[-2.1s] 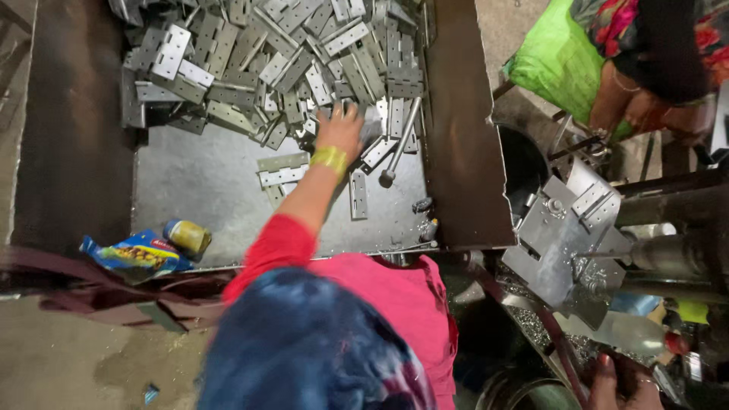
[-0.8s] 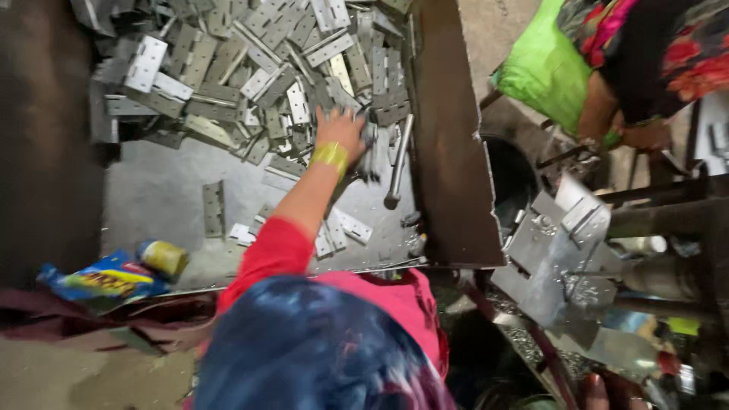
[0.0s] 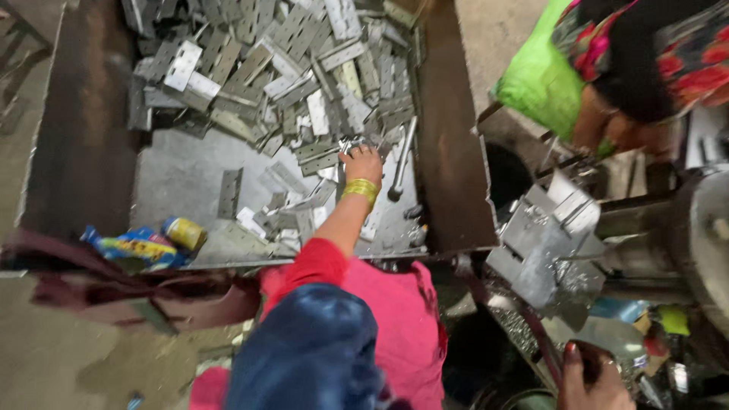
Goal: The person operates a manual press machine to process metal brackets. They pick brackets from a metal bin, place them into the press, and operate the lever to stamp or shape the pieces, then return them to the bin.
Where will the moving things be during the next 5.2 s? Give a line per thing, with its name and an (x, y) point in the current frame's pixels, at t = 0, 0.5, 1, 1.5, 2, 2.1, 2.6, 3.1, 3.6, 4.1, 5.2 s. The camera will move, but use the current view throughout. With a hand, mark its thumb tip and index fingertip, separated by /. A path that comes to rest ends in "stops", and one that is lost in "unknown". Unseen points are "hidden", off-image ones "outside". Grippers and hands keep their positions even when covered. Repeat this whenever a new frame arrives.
bent metal press lever: (535, 328) (531, 332) (522, 333) (503, 377) (498, 379) (500, 365) (499, 360) (486, 372) (483, 367) (498, 367) (543, 391)
steel hinge bracket: hidden hidden (298, 214) (475, 320) (538, 297) (542, 290) (546, 270) (549, 275) (553, 266) (556, 255) (559, 275)
bunch of steel hinge brackets: (342, 171) (308, 224) (308, 270) stops
left hand: (373, 166)/(368, 149) (328, 198)/(321, 170) (286, 212)/(284, 207) (443, 296)/(452, 280) (518, 319)/(516, 301) (526, 308)/(513, 293) (524, 293)/(520, 273) (528, 292)/(524, 278) (534, 300)/(524, 285) (535, 277)/(531, 265) (538, 282)/(539, 261)
right hand: (571, 346)/(575, 344) (568, 350)/(578, 352) (557, 360)/(568, 361) (502, 406)/(508, 403) (478, 394)/(502, 393) (486, 390)/(508, 383) (480, 380)/(489, 389) (477, 382)/(492, 383) (468, 379)/(484, 381) (482, 385)/(497, 383) (566, 399)/(588, 394)

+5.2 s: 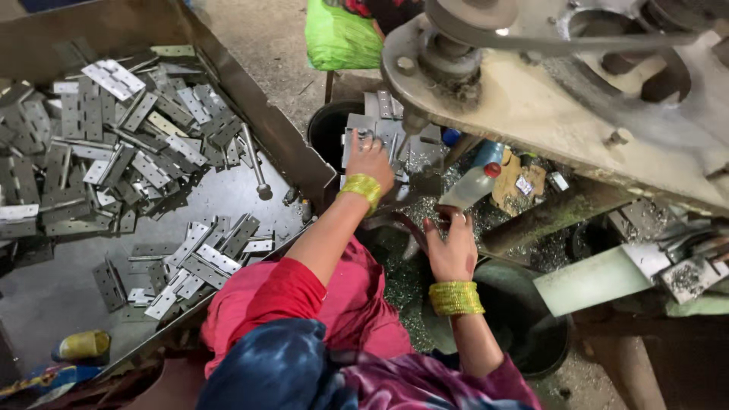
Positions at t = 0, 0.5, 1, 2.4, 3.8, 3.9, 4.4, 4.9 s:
bent metal press lever: (415, 231) (417, 236) (409, 227) (421, 246) (383, 244) (388, 241) (392, 240) (398, 237)
steel hinge bracket: (387, 150) (411, 163) (386, 176) (386, 133) (371, 148) stops
steel hinge bracket: hidden hidden hidden hidden (234, 245) (244, 244) (268, 222) (374, 187)
left hand: (386, 167)/(381, 153) (407, 188)/(407, 179) (386, 200)/(383, 199) (390, 157)/(387, 155) (236, 265)/(240, 247) (234, 257)/(230, 261) (256, 214)/(261, 203) (374, 216)/(367, 209)
right hand: (428, 224)/(442, 211) (431, 223)/(437, 218) (416, 230)/(429, 222) (418, 274)/(431, 275) (395, 264)/(406, 267) (392, 268)/(404, 268) (403, 253)/(402, 270) (387, 263)/(411, 249)

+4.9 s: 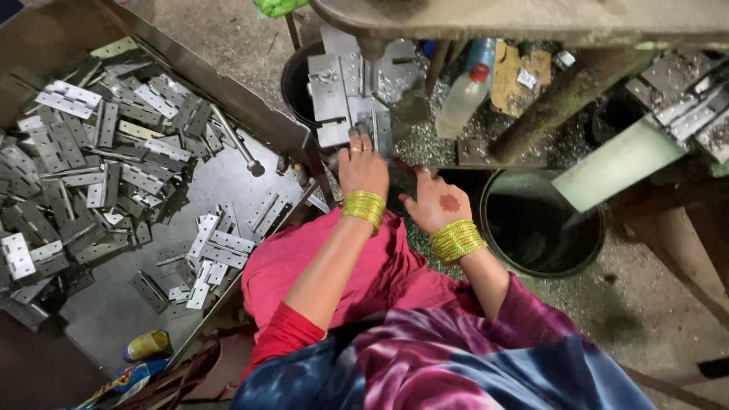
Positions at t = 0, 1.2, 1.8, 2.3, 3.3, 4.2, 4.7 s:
bent metal press lever: (404, 171) (421, 198) (421, 184) (422, 199) (415, 169) (421, 197) (423, 190)
steel hinge bracket: (369, 128) (355, 82) (352, 70) (357, 68) (384, 82) (360, 103) (361, 84)
left hand: (377, 157)/(369, 152) (366, 118)/(360, 115) (361, 94)/(357, 89) (359, 93)/(356, 82) (389, 100)/(386, 86) (371, 123)/(363, 114) (372, 108)/(365, 109)
right hand: (400, 199)/(421, 179) (421, 214)/(433, 204) (420, 204)/(439, 208) (418, 213)/(433, 206) (416, 172)/(423, 162) (420, 212)/(431, 205) (426, 210)/(435, 205)

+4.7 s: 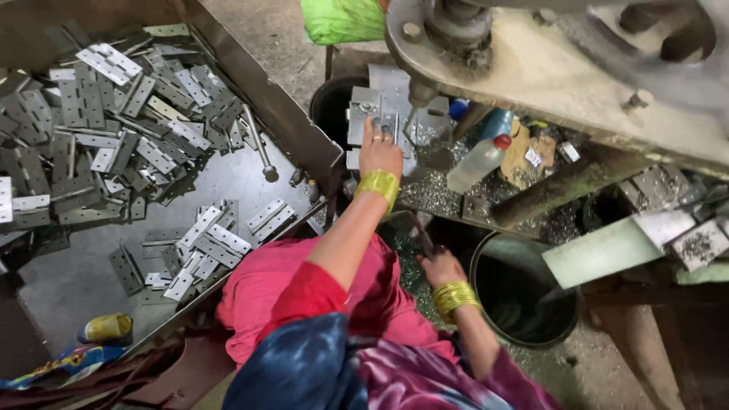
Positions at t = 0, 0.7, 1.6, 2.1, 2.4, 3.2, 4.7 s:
bent metal press lever: (423, 237) (428, 232) (430, 218) (429, 228) (425, 236) (428, 230) (422, 212)
steel hinge bracket: (392, 128) (393, 111) (393, 105) (393, 105) (393, 105) (393, 105) hidden
steel hinge bracket: hidden hidden (201, 213) (265, 185) (396, 139) (389, 133) (399, 155)
left hand: (397, 151)/(389, 150) (402, 131)/(395, 126) (201, 213)/(196, 206) (262, 198)/(256, 193) (400, 154)/(401, 139) (395, 163)/(394, 152) (399, 190)/(392, 155)
right hand: (422, 256)/(430, 253) (423, 250)/(429, 229) (428, 247)/(447, 246) (425, 248)/(443, 249) (421, 255)/(434, 250) (427, 252)/(437, 248) (424, 221)/(436, 215)

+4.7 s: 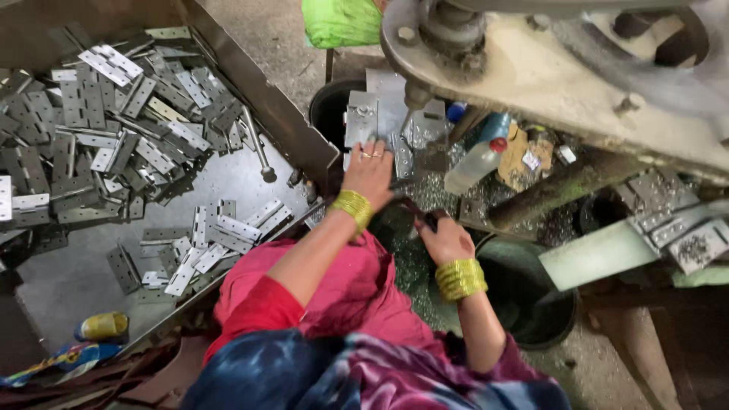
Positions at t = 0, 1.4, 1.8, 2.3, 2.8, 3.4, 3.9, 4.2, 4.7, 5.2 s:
bent metal press lever: (416, 213) (424, 223) (426, 223) (420, 246) (426, 237) (430, 226) (423, 239) (422, 237) (419, 242) (424, 239)
steel hinge bracket: (393, 157) (386, 136) (386, 127) (386, 128) (387, 120) (391, 109) stops
steel hinge bracket: hidden hidden hidden hidden hidden (217, 210) (372, 156) (390, 156) (386, 141) (391, 129)
left hand: (394, 192)/(387, 157) (400, 163)/(391, 158) (389, 152)/(387, 149) (392, 153)/(388, 139) (395, 144)/(392, 135) (236, 223)/(217, 210) (358, 170)/(359, 150) (399, 182)/(391, 178) (392, 161)/(388, 159) (394, 155)/(393, 152)
right hand: (417, 222)/(430, 216) (424, 247)/(431, 247) (421, 249)/(435, 250) (417, 256)/(430, 255) (420, 257)/(433, 255) (427, 249)/(443, 251) (419, 256)/(432, 250) (415, 255)/(430, 246) (412, 258)/(427, 255) (417, 256)/(429, 249)

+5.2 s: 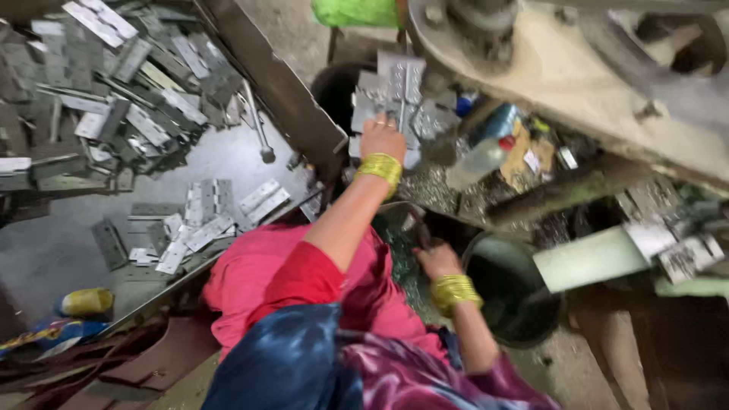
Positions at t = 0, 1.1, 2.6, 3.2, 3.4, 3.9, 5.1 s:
bent metal press lever: (420, 230) (421, 212) (418, 232) (425, 214) (420, 236) stops
steel hinge bracket: (396, 117) (400, 147) (394, 124) (396, 112) (394, 109) (394, 104) (401, 104)
left hand: (398, 144)/(396, 140) (399, 183)/(392, 146) (404, 147)/(397, 137) (398, 134)/(396, 136) (395, 137)/(393, 123) (393, 130)/(388, 122) (407, 171)/(400, 168)
right hand: (413, 247)/(424, 241) (415, 228)/(429, 224) (414, 241)/(429, 237) (416, 245)/(430, 246) (413, 244)/(430, 237) (412, 251)/(427, 252) (416, 249)/(429, 241)

